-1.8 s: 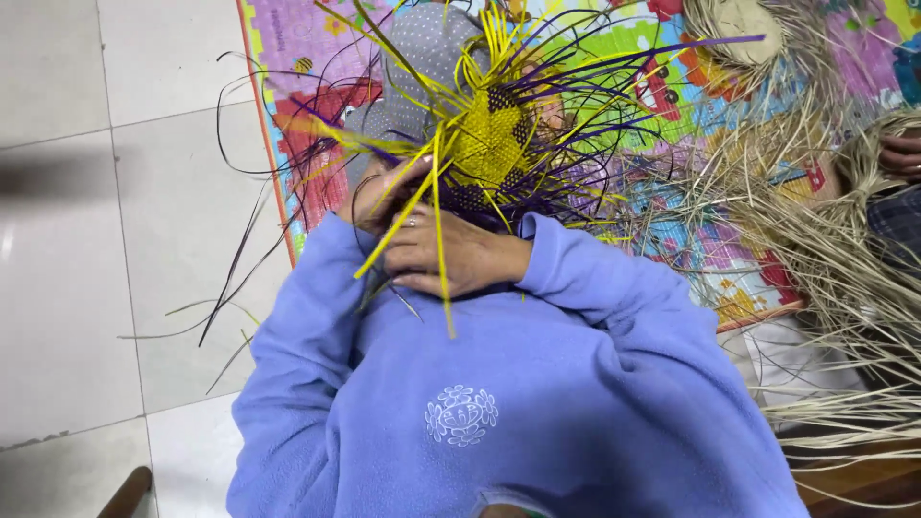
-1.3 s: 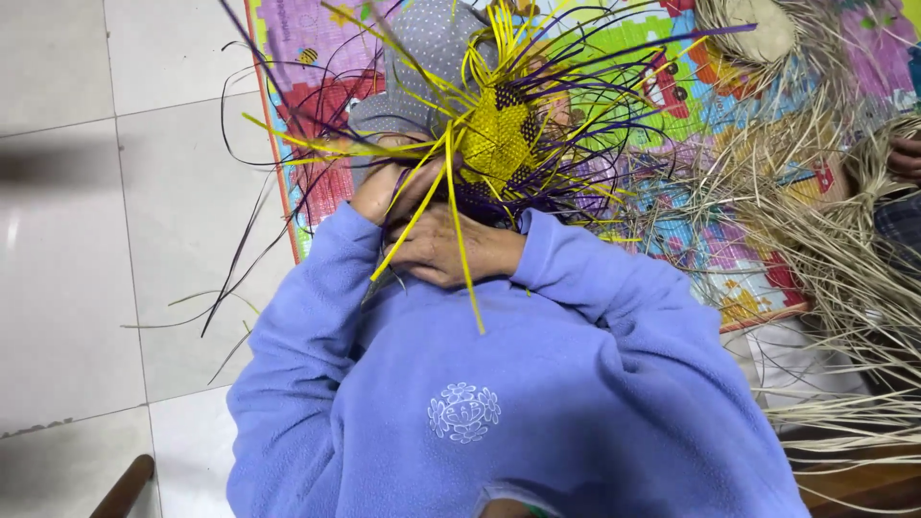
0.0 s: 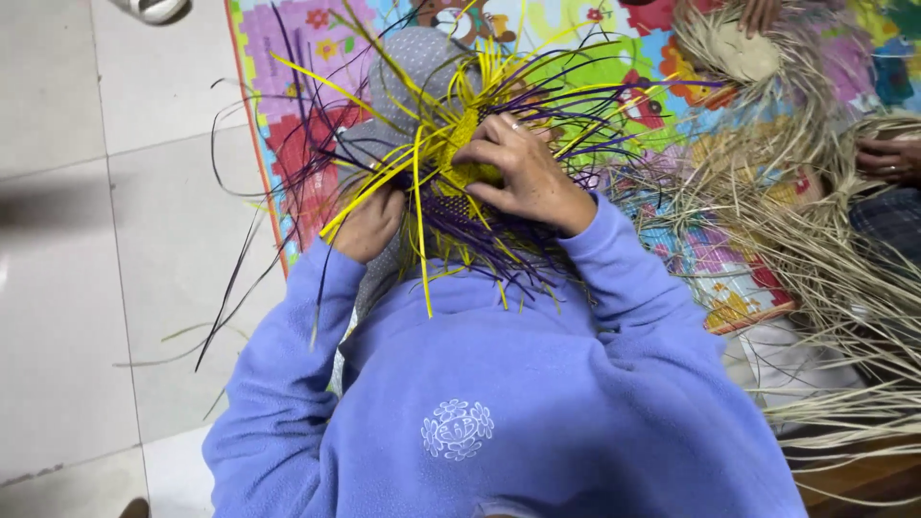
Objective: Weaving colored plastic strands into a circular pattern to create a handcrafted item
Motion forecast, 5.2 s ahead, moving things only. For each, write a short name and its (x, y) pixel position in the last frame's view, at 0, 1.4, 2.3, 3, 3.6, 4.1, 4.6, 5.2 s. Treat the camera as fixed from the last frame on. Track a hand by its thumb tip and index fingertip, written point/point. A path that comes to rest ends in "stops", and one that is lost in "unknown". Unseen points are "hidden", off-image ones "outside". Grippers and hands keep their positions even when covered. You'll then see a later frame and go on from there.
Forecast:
left hand: (404, 198)/(396, 193) (417, 182)/(404, 204) (431, 175)/(427, 174) (431, 183)/(434, 173) (431, 181)/(435, 176) (435, 184)/(431, 170) (447, 168)/(432, 170) (444, 153)/(434, 181)
right hand: (470, 190)/(459, 161) (465, 190)/(456, 162) (450, 179)/(445, 170) (438, 164)/(444, 155) (451, 176)/(444, 169) (423, 198)/(429, 184) (487, 214)/(503, 211) (545, 200)/(566, 228)

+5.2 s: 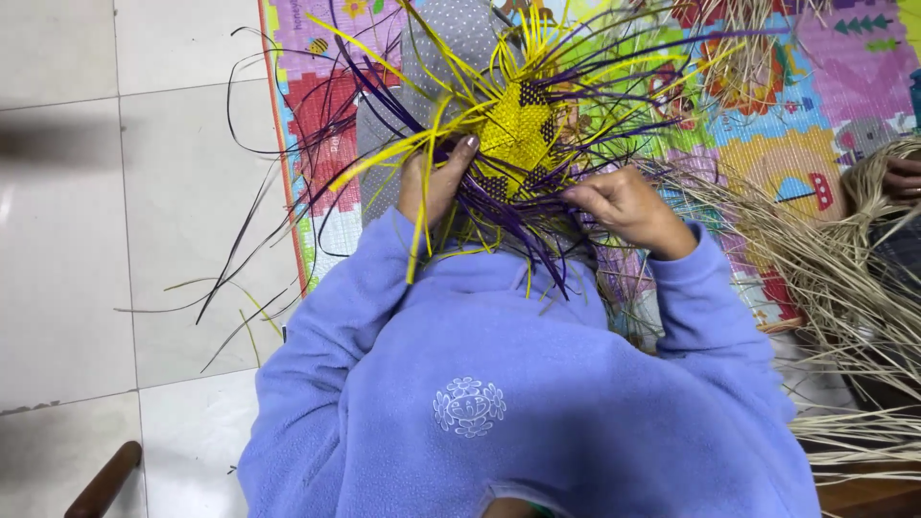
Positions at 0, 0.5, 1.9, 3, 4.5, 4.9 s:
left hand: (479, 131)/(463, 161) (477, 146)/(461, 161) (477, 162)/(470, 162) (475, 161)/(474, 162) (484, 154)/(471, 154) (478, 168)/(470, 161)
right hand: (577, 189)/(594, 220) (532, 161)/(544, 154) (502, 161)/(492, 152) (496, 169)/(508, 176) (568, 196)/(570, 192) (487, 152)/(480, 138)

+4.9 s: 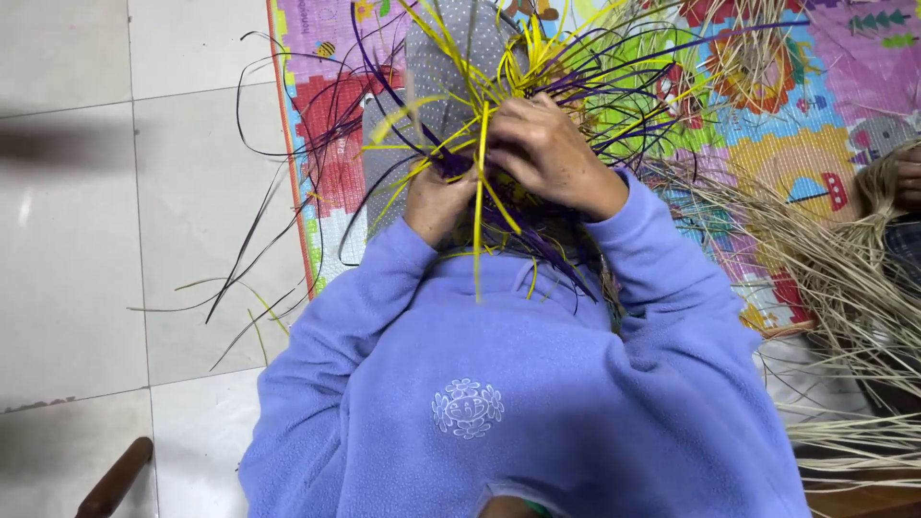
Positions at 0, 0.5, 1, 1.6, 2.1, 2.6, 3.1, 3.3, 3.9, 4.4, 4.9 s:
left hand: (483, 171)/(476, 164) (466, 150)/(473, 152) (474, 160)/(469, 168) (480, 176)/(471, 176) (479, 160)/(472, 164) (472, 171)/(461, 173) (468, 168)/(464, 167) (465, 160)/(460, 163) (469, 153)/(460, 163) (467, 156)/(467, 172) (477, 167)/(476, 170)
right hand: (492, 156)/(485, 142) (482, 131)/(490, 118) (499, 167)/(503, 148) (483, 156)/(480, 150) (493, 176)/(491, 170) (472, 145)/(475, 144) (477, 174)/(482, 165) (476, 186)/(481, 182) (618, 283)/(620, 302) (505, 193)/(517, 173) (506, 184)/(496, 135)

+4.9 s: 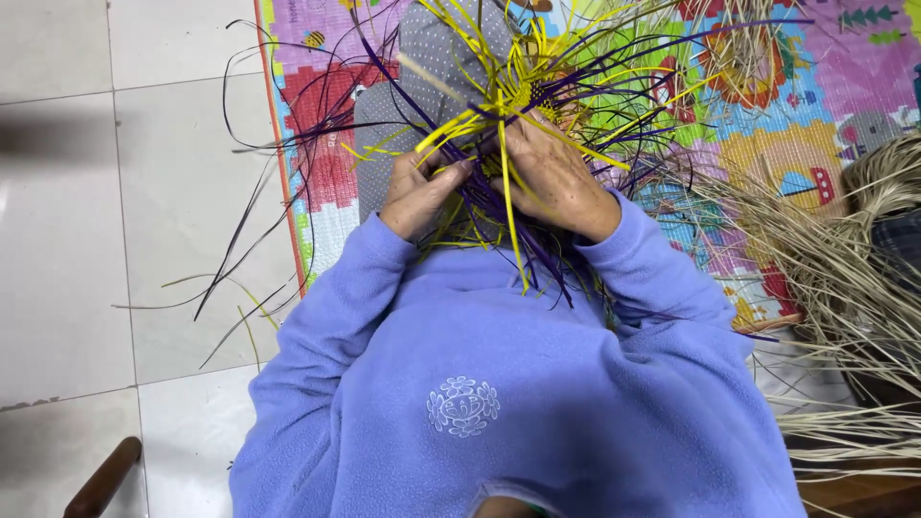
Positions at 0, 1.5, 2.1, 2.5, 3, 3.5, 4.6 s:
left hand: (472, 163)/(471, 166) (462, 170)/(464, 167) (464, 161)/(462, 159) (466, 172)/(461, 169) (454, 159)/(445, 177) (460, 163)/(457, 167) (466, 166)/(453, 170)
right hand: (501, 181)/(492, 131) (485, 183)/(483, 177) (477, 165)/(474, 165) (463, 150)/(466, 145) (482, 178)/(489, 157) (469, 159)/(462, 152) (468, 144)/(454, 135)

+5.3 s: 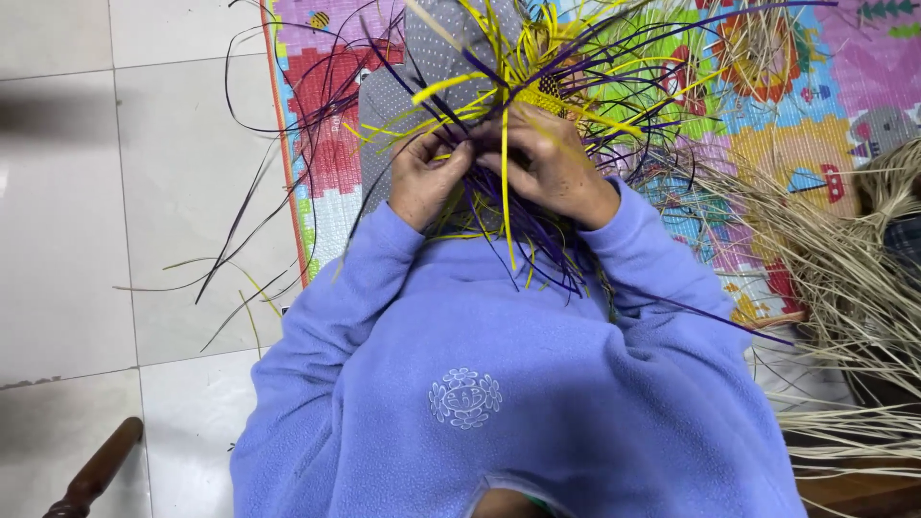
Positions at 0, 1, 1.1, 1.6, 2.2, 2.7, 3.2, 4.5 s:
right hand: (484, 158)/(485, 145) (483, 155)/(495, 153) (485, 155)/(500, 154) (499, 167)/(499, 151) (474, 157)/(475, 154) (482, 162)/(475, 163) (483, 150)/(482, 140) (495, 163)/(487, 164)

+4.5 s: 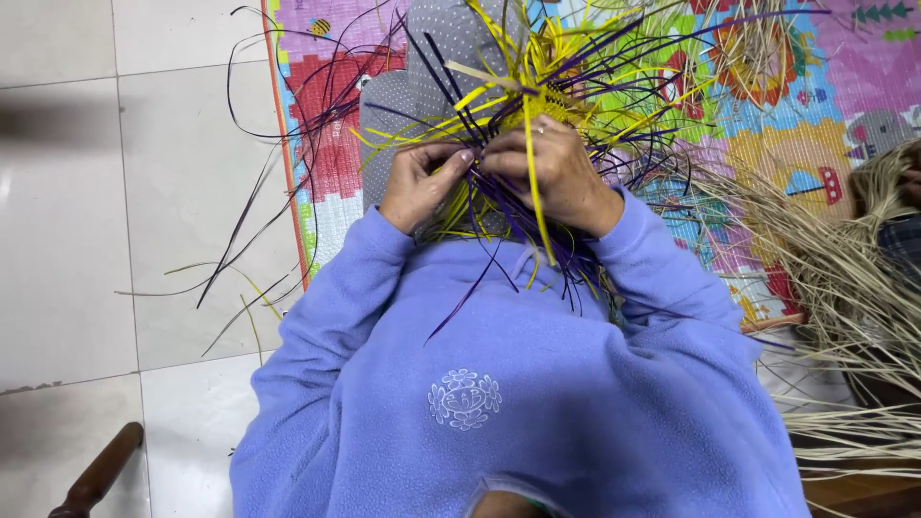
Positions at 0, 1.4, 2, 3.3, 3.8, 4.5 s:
left hand: (467, 159)/(469, 159) (459, 171)/(466, 169) (451, 162)/(459, 158) (457, 169)/(457, 168) (447, 168)/(439, 166) (450, 173)/(452, 174)
right hand: (492, 166)/(484, 167) (489, 208)/(516, 196) (483, 199)/(514, 193) (482, 197)/(515, 193) (490, 188)/(502, 142) (497, 181)/(507, 107)

